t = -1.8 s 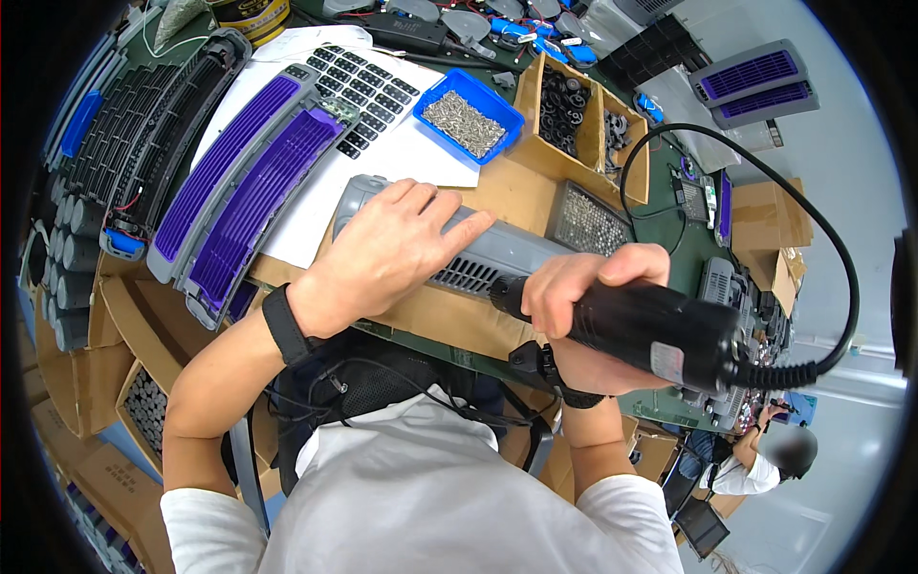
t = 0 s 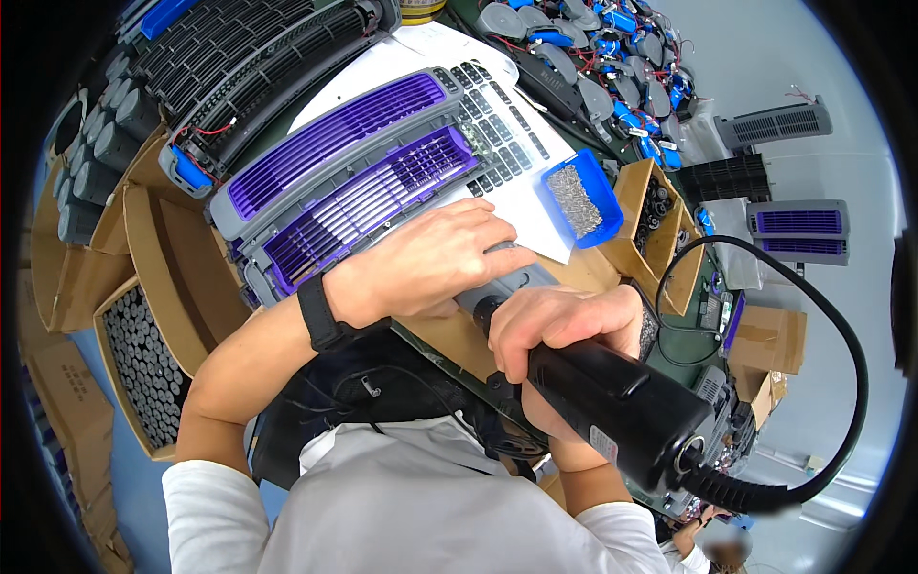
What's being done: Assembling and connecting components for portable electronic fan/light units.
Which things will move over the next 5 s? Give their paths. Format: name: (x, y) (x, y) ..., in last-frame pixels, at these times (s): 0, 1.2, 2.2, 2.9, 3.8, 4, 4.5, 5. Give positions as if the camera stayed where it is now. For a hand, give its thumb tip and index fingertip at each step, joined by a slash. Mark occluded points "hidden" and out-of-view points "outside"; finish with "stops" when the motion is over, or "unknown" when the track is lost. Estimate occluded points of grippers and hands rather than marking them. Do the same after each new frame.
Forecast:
black electric screwdriver: (595, 385) (730, 387) (718, 377) (731, 292) (709, 301) (744, 254) (640, 228) (631, 214)
gray tower fan with purple grille: (514, 298) (546, 339) (531, 340) (527, 336) (530, 335) (520, 317) (506, 314) (504, 312)
left hand: (473, 294)/(527, 256) (462, 356)/(546, 306) (528, 350)/(551, 330) (472, 345)/(518, 280) (478, 346)/(532, 261) (468, 325)/(499, 196) (459, 326)/(498, 220) (456, 332)/(492, 226)
right hand: (573, 361)/(554, 331) (767, 445)/(757, 361) (709, 372)/(694, 371) (753, 319)/(708, 253) (677, 322)/(686, 283) (731, 270)/(728, 211) (546, 248)/(578, 205) (525, 249)/(563, 210)

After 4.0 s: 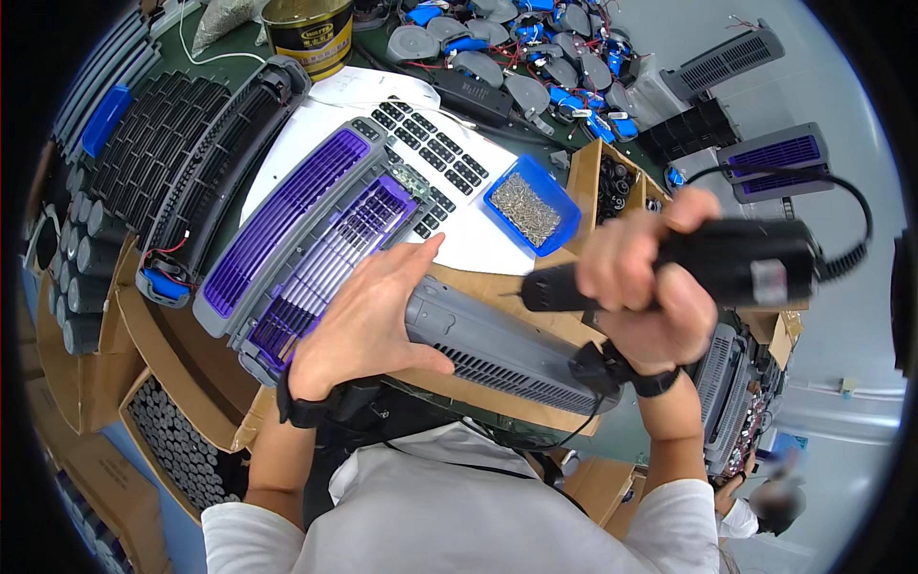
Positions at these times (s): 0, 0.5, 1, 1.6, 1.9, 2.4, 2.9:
black electric screwdriver: (674, 268) (542, 274) (537, 256) (702, 297) (660, 338) (668, 361) (668, 361)
gray tower fan with purple grille: (488, 347) (476, 346) (474, 343) (517, 354) (521, 352) (543, 353) (598, 386)
left hand: (442, 364)/(440, 237) (437, 365)/(447, 258) (437, 370)/(444, 264) (410, 359)/(465, 294) (410, 346)/(460, 288) (423, 245)/(445, 222) (566, 297)/(537, 291)
right hand: (667, 282)/(665, 204) (472, 299)/(495, 248) (455, 303)/(483, 254) (680, 310)/(700, 302) (654, 342)/(675, 330) (601, 416)/(629, 356) (669, 419)/(657, 396)

